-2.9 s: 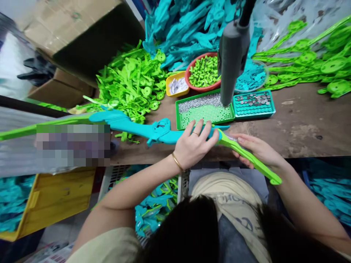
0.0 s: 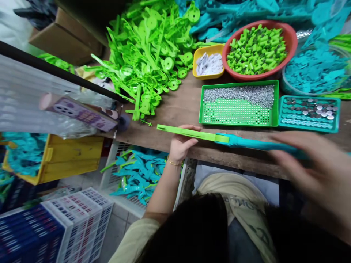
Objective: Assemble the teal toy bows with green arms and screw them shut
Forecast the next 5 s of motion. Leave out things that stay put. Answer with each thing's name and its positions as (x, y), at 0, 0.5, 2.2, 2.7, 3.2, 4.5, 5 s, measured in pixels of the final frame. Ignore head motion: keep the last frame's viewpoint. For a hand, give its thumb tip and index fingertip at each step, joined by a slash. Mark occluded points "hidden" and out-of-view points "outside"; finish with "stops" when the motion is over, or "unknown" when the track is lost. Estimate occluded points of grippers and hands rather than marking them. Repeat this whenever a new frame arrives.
teal toy bow with green arms: (302, 153) (296, 150) (275, 147) (251, 158) (279, 165) (150, 155) (132, 150)
left hand: (197, 141)/(192, 126) (204, 141)/(201, 133) (170, 135)/(172, 129) (172, 150)/(166, 144) (196, 149)/(193, 138) (152, 166)/(140, 155) (138, 154)/(129, 155)
right hand: (249, 155)/(245, 140) (209, 140)/(211, 135) unknown

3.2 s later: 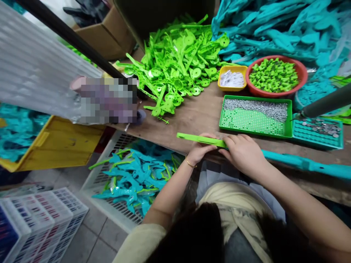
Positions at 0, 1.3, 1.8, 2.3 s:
teal toy bow with green arms: (304, 164) (177, 146) (151, 141) (157, 140)
left hand: (219, 146)/(215, 137) (176, 157)/(170, 144) (157, 146)/(147, 147) (161, 145)/(148, 139)
right hand: (222, 148)/(225, 140) (236, 118)/(229, 101) unknown

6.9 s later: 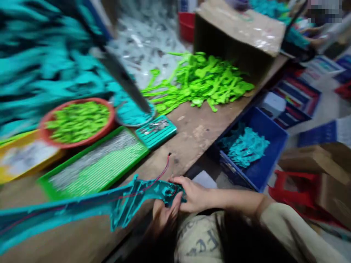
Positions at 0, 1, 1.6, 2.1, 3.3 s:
teal bow half shell: (123, 201) (87, 171) (89, 170) (88, 171) (84, 200)
thin red and blue LED wire: (140, 190) (91, 166) (100, 167) (96, 166) (87, 193)
right hand: (174, 211)/(167, 183) (123, 186)/(122, 187) (135, 156)/(135, 156) (150, 134)/(151, 131) (121, 198)/(120, 197)

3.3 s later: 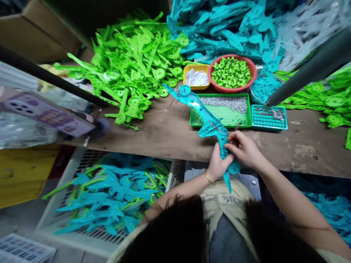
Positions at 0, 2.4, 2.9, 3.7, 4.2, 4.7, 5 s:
teal bow half shell: (211, 126) hidden (210, 129) (201, 116) (202, 116) (202, 116) (192, 102)
thin red and blue LED wire: (215, 123) hidden hidden (204, 110) (204, 109) (204, 107) (197, 80)

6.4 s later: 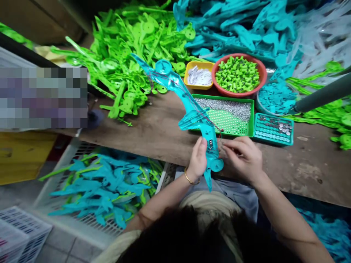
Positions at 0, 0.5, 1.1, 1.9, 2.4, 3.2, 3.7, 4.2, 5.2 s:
teal bow half shell: (195, 118) (188, 123) (183, 137) (193, 152) (219, 150) (220, 153) (217, 161) (217, 161) (221, 161)
thin red and blue LED wire: (202, 112) (196, 116) (193, 133) (216, 149) (231, 155) (227, 159) (218, 159) (227, 136) (232, 161)
left hand: (205, 137)/(211, 144) (198, 143)/(207, 150) (195, 157)/(205, 159) (219, 160)/(216, 157) (257, 175)/(252, 167) (176, 148)/(174, 142) (169, 143)/(165, 139) (207, 129)/(208, 123) (228, 151)/(237, 135)
right hand: (228, 146)/(225, 144) (206, 150)/(204, 151) (223, 140)/(221, 131) (238, 149)/(234, 142) (253, 157)/(248, 147) (251, 151)/(250, 146) (244, 148)/(242, 144) (274, 145)/(281, 134) (248, 159)/(249, 145)

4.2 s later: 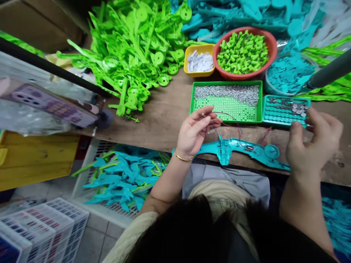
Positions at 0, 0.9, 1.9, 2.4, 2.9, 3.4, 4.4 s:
teal bow half shell: (224, 149) (227, 147) (225, 146) (226, 141) stops
thin red and blue LED wire: (233, 121) (239, 148) (264, 128) (264, 128) (264, 128) (264, 128) (240, 138)
left hand: (210, 114)/(211, 107) (234, 135)/(243, 117) (223, 163)/(216, 146) (225, 156)/(217, 140) (226, 156)/(218, 142) (221, 146)/(219, 146) (209, 138)/(209, 140)
right hand: (287, 126)/(295, 112) (256, 142)/(257, 128) (270, 140)/(269, 138) (237, 146)/(234, 145) (234, 142)/(233, 144) (230, 142)/(229, 143) (234, 147)/(229, 146)

